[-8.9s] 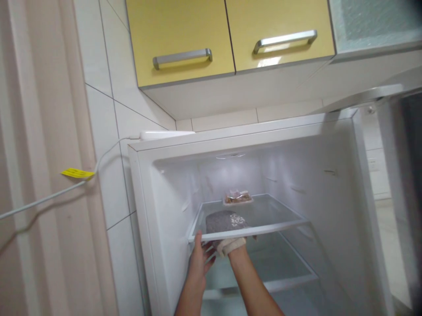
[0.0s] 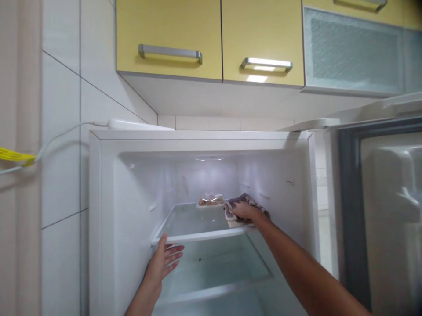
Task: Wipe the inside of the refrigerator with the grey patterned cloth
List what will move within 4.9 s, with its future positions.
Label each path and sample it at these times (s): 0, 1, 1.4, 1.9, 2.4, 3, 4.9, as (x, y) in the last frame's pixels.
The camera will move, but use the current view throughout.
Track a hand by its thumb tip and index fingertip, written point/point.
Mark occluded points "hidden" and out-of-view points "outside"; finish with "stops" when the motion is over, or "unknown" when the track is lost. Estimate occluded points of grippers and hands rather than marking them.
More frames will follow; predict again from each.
grey patterned cloth: hidden (247, 215) (228, 224) hidden hidden (197, 232) (248, 224)

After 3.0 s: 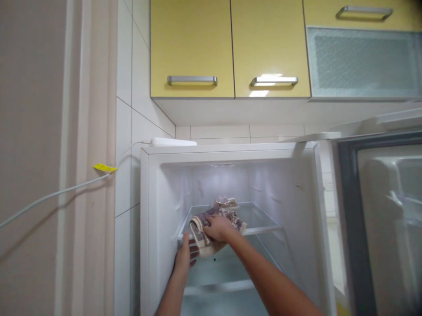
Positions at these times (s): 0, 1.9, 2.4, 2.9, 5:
grey patterned cloth: (215, 229) (261, 225) (255, 215) (251, 207) (198, 229)
left hand: (186, 230)/(197, 241) (188, 230)/(199, 239) (187, 231)/(196, 240) (187, 232)/(197, 241) (194, 246)/(204, 256)
right hand: (205, 227)/(206, 221) (246, 221)/(249, 213) unknown

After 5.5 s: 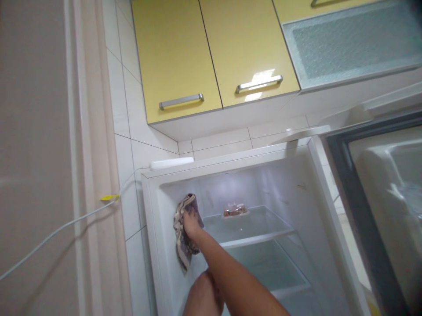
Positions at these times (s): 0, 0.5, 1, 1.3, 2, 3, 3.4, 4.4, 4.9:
grey patterned cloth: (187, 228) (187, 223) (177, 241) (187, 223) (199, 209) (173, 236) (185, 200) (191, 214) (184, 243)
left hand: (220, 275)/(222, 265) (203, 228)/(208, 216) (189, 243)/(194, 229) (198, 226)/(199, 221) (209, 216)/(208, 212) (185, 233)/(189, 221) (195, 199)/(195, 197) (204, 216)/(202, 215) (193, 242)/(197, 244)
right hand: (182, 210)/(181, 210) (209, 221)/(207, 212) (268, 238)/(261, 231) (269, 238)/(262, 231) (270, 239)/(263, 231) (271, 242)/(263, 231) (271, 241)/(263, 231) (273, 243)/(263, 232) (274, 245)/(263, 232)

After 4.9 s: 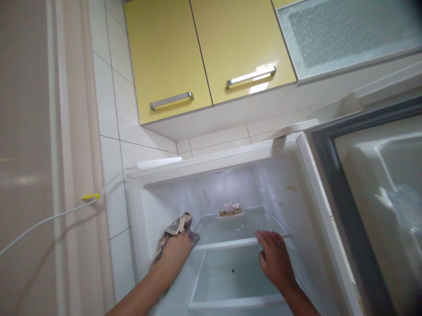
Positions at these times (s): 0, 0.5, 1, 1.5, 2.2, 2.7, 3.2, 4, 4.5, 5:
grey patterned cloth: (175, 243) (196, 214) (197, 216) (196, 250) (169, 213) (178, 205) (185, 199) (184, 210) (198, 209) (217, 189)
left hand: (183, 243)/(188, 245) (211, 217)/(205, 215) (210, 220)/(205, 219) (208, 243)/(207, 233) (181, 225)/(182, 209) unknown

